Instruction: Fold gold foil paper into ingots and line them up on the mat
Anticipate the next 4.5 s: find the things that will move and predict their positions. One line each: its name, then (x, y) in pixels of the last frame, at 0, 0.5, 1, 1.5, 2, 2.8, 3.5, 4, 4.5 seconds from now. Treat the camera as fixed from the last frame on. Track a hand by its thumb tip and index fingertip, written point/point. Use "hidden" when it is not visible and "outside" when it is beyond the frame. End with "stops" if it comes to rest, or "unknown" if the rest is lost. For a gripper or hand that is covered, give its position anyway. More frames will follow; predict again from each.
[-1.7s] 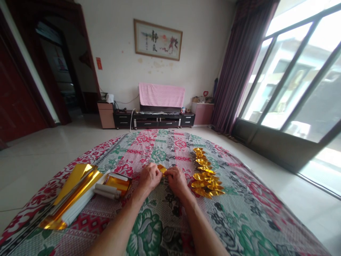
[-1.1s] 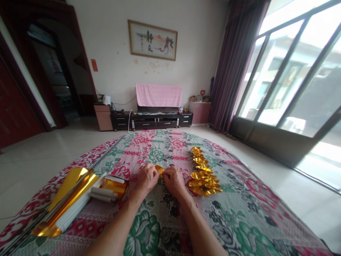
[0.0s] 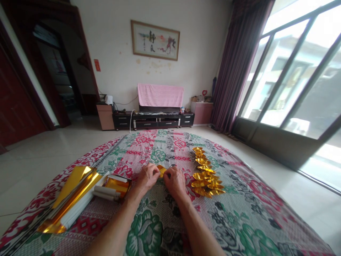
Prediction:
left hand: (157, 173)/(158, 174) (156, 170)/(158, 172) (151, 168)/(156, 162) (159, 172)/(159, 168) (152, 175)/(159, 171) (155, 174)/(161, 174) (156, 173)/(160, 172) (154, 177)/(161, 179) (156, 177)/(161, 179)
right hand: (167, 173)/(165, 176) (168, 174)/(165, 176) (167, 173)/(165, 176) (166, 173)/(165, 176) (167, 174)/(164, 176) (168, 174)/(164, 175) (168, 174)/(165, 175) (168, 179)/(163, 180) (166, 183)/(163, 180)

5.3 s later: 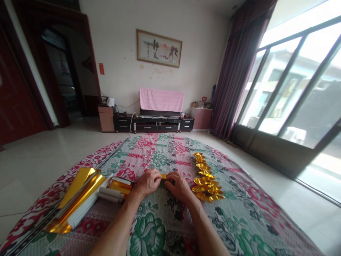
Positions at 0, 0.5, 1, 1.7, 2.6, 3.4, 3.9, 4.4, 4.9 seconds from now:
left hand: (159, 178)/(162, 180) (160, 177)/(164, 179) (160, 177)/(164, 178) (160, 174)/(164, 171) (160, 174)/(162, 170) (160, 175)/(162, 175) stops
right hand: (167, 182)/(165, 182) (169, 181)/(165, 181) (170, 180)/(165, 179) (170, 176)/(167, 174) (171, 175)/(168, 175) (171, 176)/(169, 176) (172, 176)/(169, 175) (172, 177)/(166, 178) (168, 176)/(167, 177)

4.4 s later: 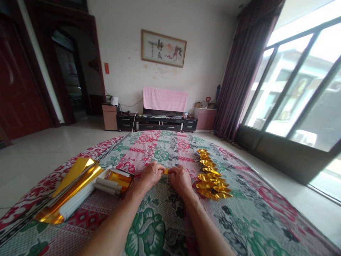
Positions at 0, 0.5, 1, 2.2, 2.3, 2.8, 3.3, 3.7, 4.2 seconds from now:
left hand: (161, 170)/(165, 171) (160, 170)/(165, 170) (167, 171)/(165, 171) (163, 170)/(164, 170) (163, 169)/(164, 170) (164, 168)/(167, 166) (163, 166)/(165, 164) (160, 164)/(163, 162) (163, 162)/(163, 162)
right hand: (174, 172)/(168, 173) (170, 171)/(169, 172) (174, 171)/(169, 171) (174, 175)/(170, 169) (174, 175)/(170, 168) (177, 172)/(172, 163) (175, 172)/(170, 168) (172, 170)/(167, 167) (174, 166)/(171, 164)

